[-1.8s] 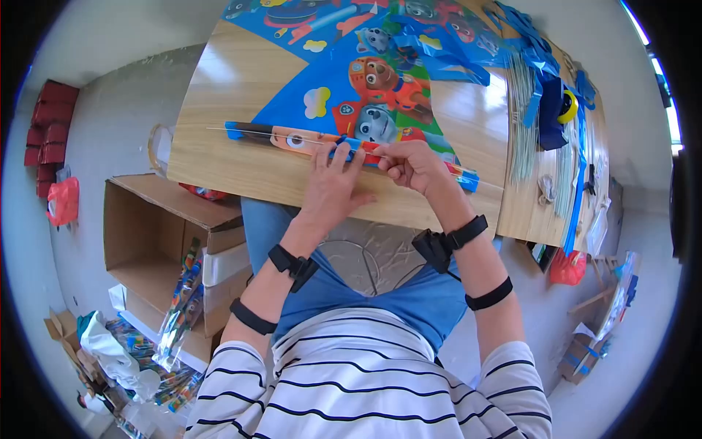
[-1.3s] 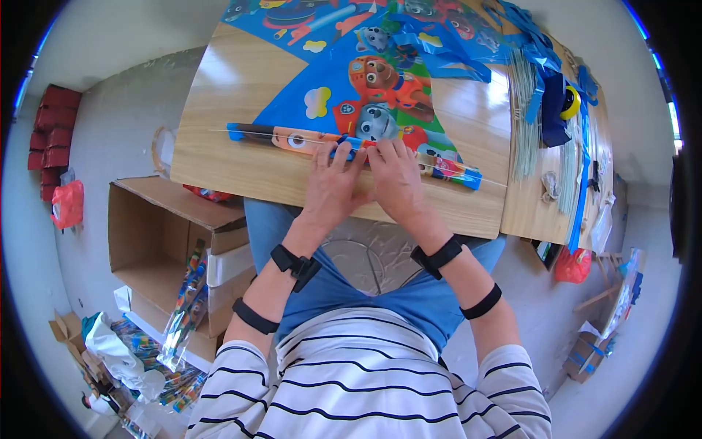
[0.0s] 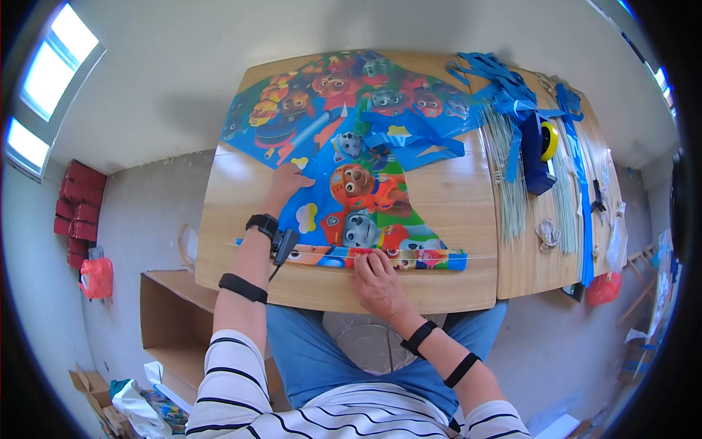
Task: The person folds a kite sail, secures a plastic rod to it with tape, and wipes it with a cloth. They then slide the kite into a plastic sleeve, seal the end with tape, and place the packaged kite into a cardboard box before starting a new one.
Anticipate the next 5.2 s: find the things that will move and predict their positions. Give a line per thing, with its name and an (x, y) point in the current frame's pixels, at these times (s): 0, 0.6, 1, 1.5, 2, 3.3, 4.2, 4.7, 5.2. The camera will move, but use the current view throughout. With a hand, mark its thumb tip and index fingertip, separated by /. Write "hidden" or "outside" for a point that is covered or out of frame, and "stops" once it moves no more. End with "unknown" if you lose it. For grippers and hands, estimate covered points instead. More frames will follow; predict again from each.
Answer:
blue cartoon kite with ribbon tails: (351, 214) (360, 211) (359, 212) (366, 234) (372, 235) (344, 239) (372, 237) (368, 232) (362, 237)
left hand: (311, 182)/(299, 179) (305, 188)/(299, 179) (305, 186)/(300, 176) (323, 234)/(324, 234) (329, 249)/(331, 247) (283, 251)/(273, 230) (358, 251)/(362, 244) stops
right hand: (356, 278)/(359, 260) (356, 278)/(359, 263) (358, 278)/(360, 268) (356, 279)/(360, 272) (356, 281)/(360, 274) (356, 277)/(359, 258) (363, 275)/(361, 257) (440, 203)/(444, 208) (558, 144)/(553, 139)

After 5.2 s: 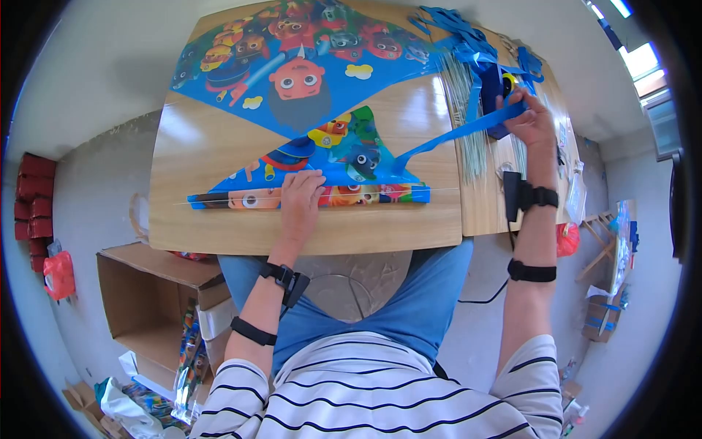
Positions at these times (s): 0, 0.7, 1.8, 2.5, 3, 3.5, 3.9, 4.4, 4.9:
blue cartoon kite with ribbon tails: (324, 170) (335, 169) (326, 168) (317, 166) (321, 165) (324, 167) (325, 167) (339, 165) (342, 164)
small crumpled cloth: (506, 172) (506, 172) (506, 172) (506, 172) (506, 172) (506, 172) (506, 172) (506, 172) (523, 188)
left hand: (320, 189)/(322, 180) (317, 189)/(317, 180) (321, 189)/(324, 180) (320, 188)/(323, 180) (320, 189)/(323, 181) (306, 157)/(299, 151) (304, 167)/(294, 164) (312, 163)/(305, 153) (516, 199)/(530, 189)
right hand: (523, 89)/(517, 84) (283, 181)/(277, 162) (437, 164)/(449, 152) (322, 230)/(331, 187) (321, 224)/(332, 182) (322, 223)/(334, 180) stops

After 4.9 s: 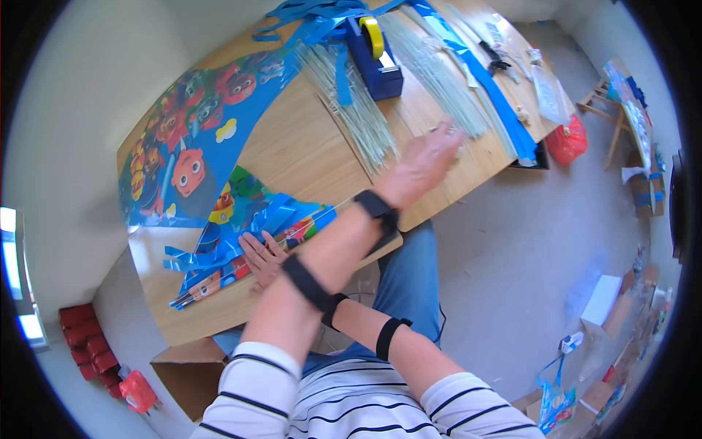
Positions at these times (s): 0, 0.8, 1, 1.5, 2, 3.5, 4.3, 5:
blue cartoon kite with ribbon tails: (248, 227) (234, 240) (231, 241) (232, 244) (233, 242) (238, 235) stops
small crumpled cloth: (450, 137) (448, 158) stops
left hand: (445, 158)/(459, 133) (364, 184)/(363, 163) (215, 235)/(215, 226) (217, 260)/(209, 263) (214, 265)/(209, 268) (215, 265)/(209, 270) (203, 257)/(202, 250) (269, 212)/(262, 214)

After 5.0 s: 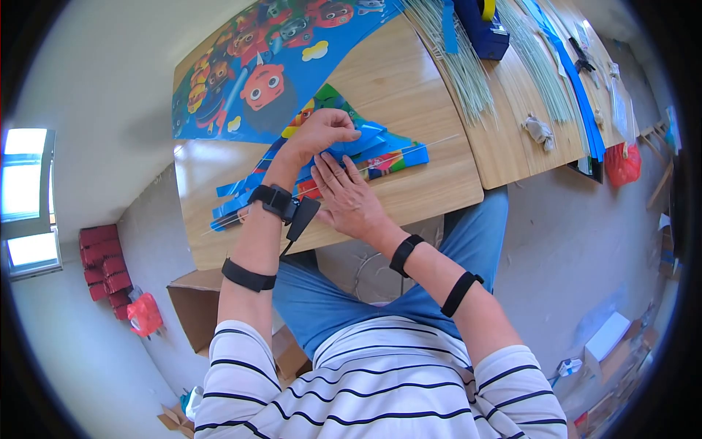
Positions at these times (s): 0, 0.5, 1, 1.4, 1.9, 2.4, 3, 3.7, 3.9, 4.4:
left hand: (359, 135)/(349, 136) (360, 145)/(352, 138) (257, 165)/(254, 156) (248, 178)/(243, 175) (253, 188)/(249, 182) (258, 189)/(251, 189) (256, 191)/(251, 188) (249, 195)/(249, 188) stops

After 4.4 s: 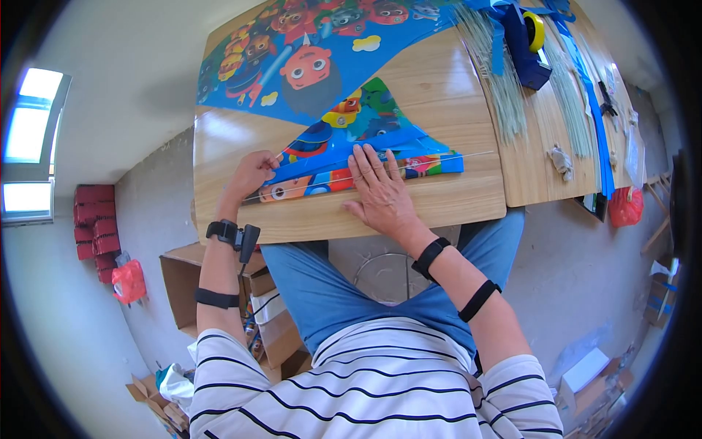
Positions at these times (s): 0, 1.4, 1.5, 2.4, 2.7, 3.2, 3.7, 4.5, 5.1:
blue cartoon kite with ribbon tails: (352, 144) (345, 149) (347, 148) (344, 149) stops
left hand: (270, 176)/(274, 170) (292, 160)/(286, 163) (313, 157)/(305, 160) (230, 185)/(226, 187) (260, 170)/(257, 161) (281, 179)/(272, 174) (281, 180)/(271, 179) (277, 171)/(271, 168) (241, 187)/(236, 190)

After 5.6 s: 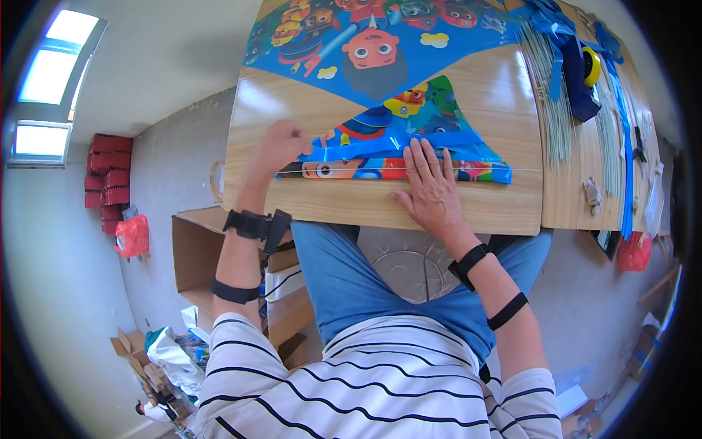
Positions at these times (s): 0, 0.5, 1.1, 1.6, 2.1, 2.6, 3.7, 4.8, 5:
left hand: (307, 148)/(300, 149) (383, 138)/(375, 139) (412, 134)/(392, 143) (397, 166)/(395, 144) (398, 167)/(396, 145) (399, 166)/(395, 143) (399, 167)/(400, 144) (394, 168)/(391, 148) (393, 168)/(391, 148)

